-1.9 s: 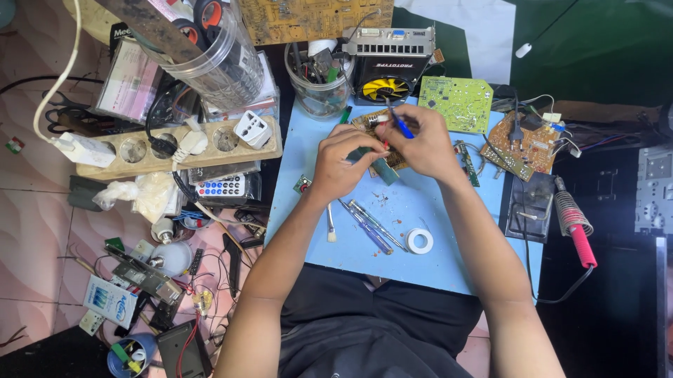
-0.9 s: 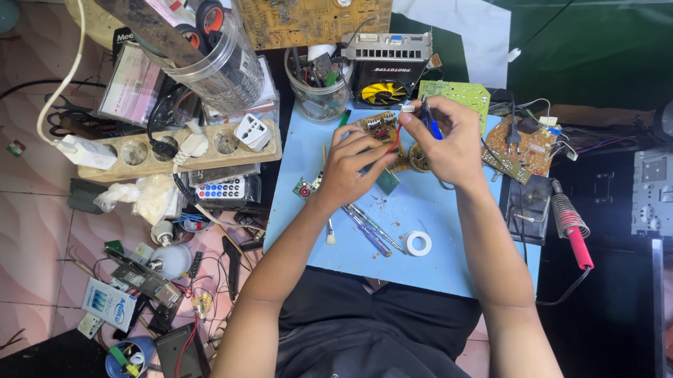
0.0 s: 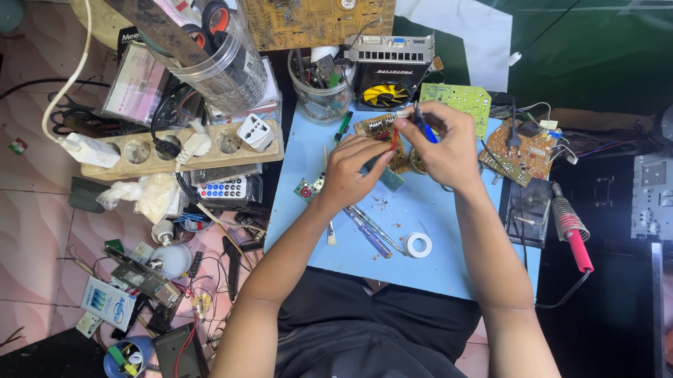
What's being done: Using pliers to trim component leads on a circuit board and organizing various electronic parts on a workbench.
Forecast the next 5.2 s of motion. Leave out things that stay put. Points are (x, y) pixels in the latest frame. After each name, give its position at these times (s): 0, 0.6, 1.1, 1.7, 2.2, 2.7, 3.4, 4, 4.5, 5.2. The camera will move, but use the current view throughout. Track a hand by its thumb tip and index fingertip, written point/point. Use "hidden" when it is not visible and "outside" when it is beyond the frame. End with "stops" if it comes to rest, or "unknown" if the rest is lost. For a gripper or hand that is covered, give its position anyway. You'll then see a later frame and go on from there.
blue-handled cutting pliers: (423, 125) (414, 143) (420, 146) (423, 128) (430, 139) (432, 142) (434, 140) (426, 133) (439, 122) (422, 125)
green circuit board with red wires: (385, 175) (370, 177) (384, 177) (396, 174) (388, 175) (396, 182) (407, 194) (396, 205) (393, 200) (375, 191)
left hand: (391, 151)/(398, 145) (383, 169)/(389, 162) (395, 179)/(396, 169) (396, 161)/(394, 156) (393, 158)/(395, 148) (397, 169)/(403, 160) (406, 181)/(409, 173) (400, 189)/(406, 167) (407, 177)/(409, 172) (401, 149)/(397, 137)
right hand: (400, 121)/(402, 118) (385, 145)/(383, 138) (388, 149)/(383, 142) (403, 135)/(400, 134) (402, 137)/(403, 128) (402, 141)/(400, 134) (407, 127)/(406, 123) (399, 127)/(402, 120) (411, 117)/(416, 104) (397, 125)/(401, 114)

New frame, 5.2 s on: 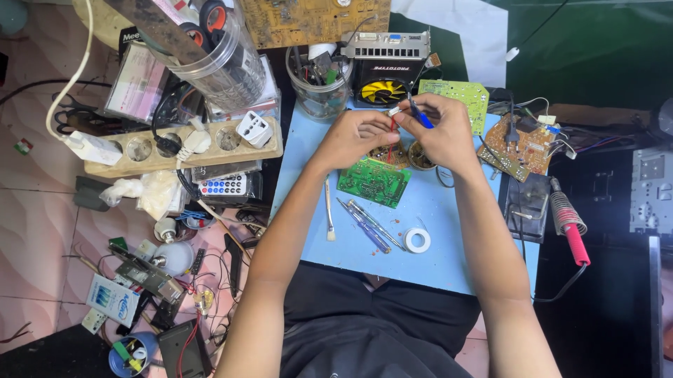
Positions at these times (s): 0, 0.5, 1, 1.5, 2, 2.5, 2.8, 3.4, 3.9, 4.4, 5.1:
blue-handled cutting pliers: (420, 116) (417, 124) (417, 139) (417, 138) (417, 141) (416, 141) (415, 140) (413, 141) (422, 142) (422, 134) (424, 140)
left hand: (399, 139)/(395, 128) (389, 115)/(387, 108) (389, 117)/(385, 111) (393, 124)/(391, 119) (396, 126)/(396, 124) (396, 127)/(398, 123) (394, 127)/(397, 124) (396, 123)/(395, 121) (389, 116)/(395, 110) (392, 127)/(397, 111) (401, 131)/(402, 131)
right hand: (395, 116)/(399, 105) (401, 128)/(404, 125) (390, 147)/(406, 146) (392, 148)/(408, 143) (397, 152)/(412, 143) (396, 151)/(414, 142) (399, 149)/(416, 148) (396, 147)/(416, 152) (406, 148)/(423, 155) (405, 139)/(423, 149) (407, 150)/(423, 154)

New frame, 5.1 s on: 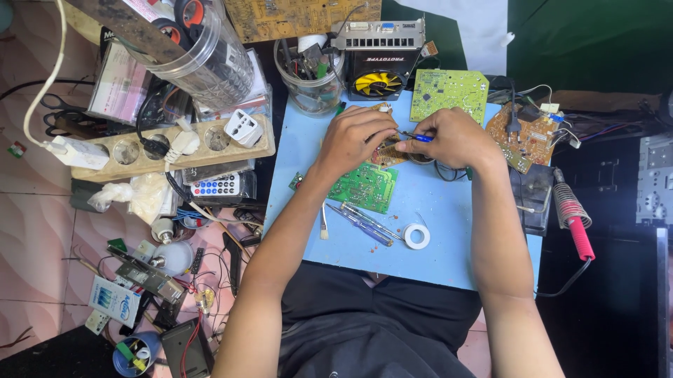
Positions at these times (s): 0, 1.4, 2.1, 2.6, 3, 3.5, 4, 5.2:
blue-handled cutting pliers: (420, 138) (426, 107) (429, 106) (437, 100) (438, 100) (422, 136) stops
left hand: (395, 129)/(396, 129) (395, 115)/(398, 109) (394, 123)/(391, 104) (384, 117)/(392, 107) (389, 116)/(391, 108) (389, 119)/(392, 111) (392, 118)/(397, 114) (392, 121)/(397, 115)
right hand: (402, 148)/(419, 152) (400, 114)/(402, 107) (407, 116)/(408, 107) (425, 106)/(428, 93) (425, 104)/(427, 93) (400, 148)/(413, 146) stops

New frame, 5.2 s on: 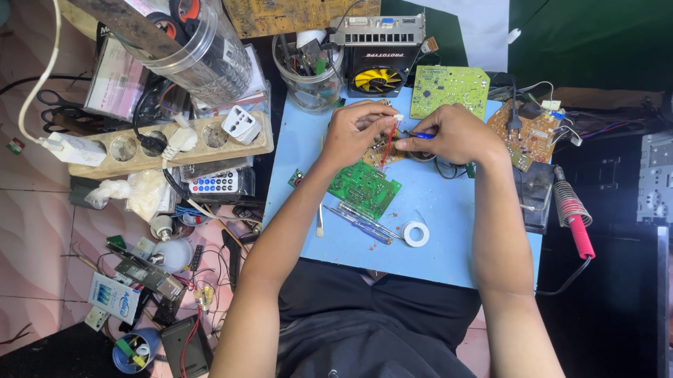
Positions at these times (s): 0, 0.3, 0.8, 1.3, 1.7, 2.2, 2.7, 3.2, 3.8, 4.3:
left hand: (391, 117)/(396, 112) (395, 131)/(402, 109) (393, 127)/(403, 111) (390, 126)/(401, 110) (394, 123)/(399, 114) stops

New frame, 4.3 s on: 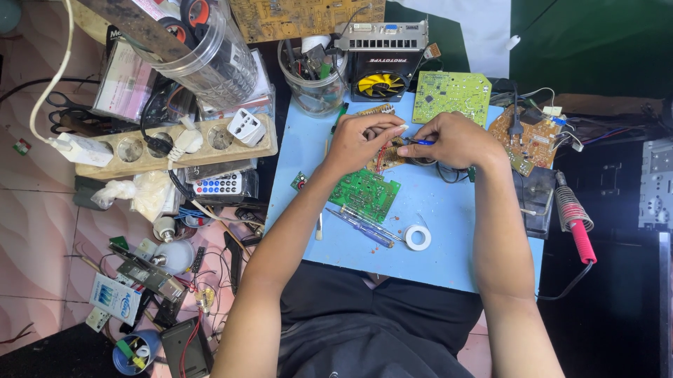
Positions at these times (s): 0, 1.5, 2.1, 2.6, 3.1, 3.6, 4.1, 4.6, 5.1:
blue-handled cutting pliers: (421, 142) (417, 141) (429, 122) (437, 121) (427, 133) (426, 141) (435, 120) (426, 109) (435, 102)
left hand: (397, 126)/(402, 125) (392, 126)/(400, 116) (392, 121)/(396, 106) (390, 127)/(392, 104) (400, 125)/(398, 111) (402, 133)/(404, 120) (392, 117)/(394, 107) (398, 120)/(400, 108) (392, 139)/(403, 105)
right hand: (399, 154)/(412, 150) (405, 148)/(413, 155) (417, 129)/(429, 122) (421, 123)/(426, 112) (406, 138)/(404, 144) (407, 153)/(407, 156) (421, 125)/(424, 119) (404, 120)/(404, 112) (409, 112)/(420, 100)

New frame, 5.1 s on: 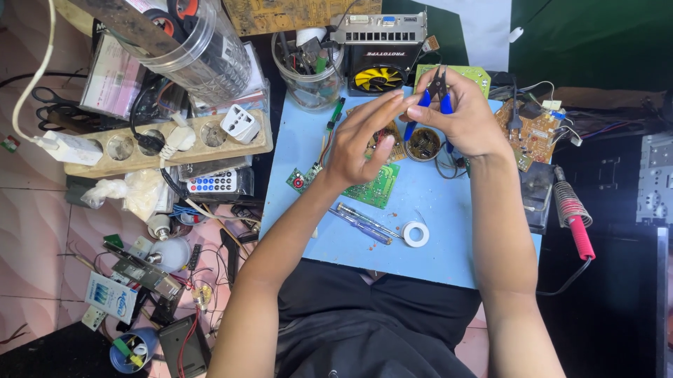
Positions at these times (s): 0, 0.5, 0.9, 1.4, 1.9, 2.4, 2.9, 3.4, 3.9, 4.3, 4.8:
blue-handled cutting pliers: (434, 98) (452, 98) (485, 89) (507, 96) (526, 102) (451, 99) (446, 108) (442, 109) (459, 101) (455, 101) (443, 107)
narrow circuit board with thin wires: (463, 163) (463, 163) (463, 163) (487, 165) (474, 128) (417, 114) (405, 138) (410, 138) (417, 136) (423, 137) (357, 131)
left hand: (390, 136)/(401, 101) (391, 117)/(396, 102) (411, 143)/(414, 134) (470, 167)/(472, 170) (454, 116)/(454, 106) (419, 100)/(415, 90) (393, 119)/(402, 95) (406, 131)/(414, 120) (382, 129)/(393, 110) (379, 93)/(393, 91) (393, 75)/(415, 67)
right hand: (407, 107)/(418, 95) (436, 101)/(439, 87) (469, 86)/(480, 74) (484, 89)/(505, 77) (495, 89)/(517, 80) (418, 97)/(433, 82) (422, 117)/(421, 101) (417, 125)/(416, 107) (427, 108)/(430, 92) (424, 112)/(428, 95) (415, 116)/(427, 93)

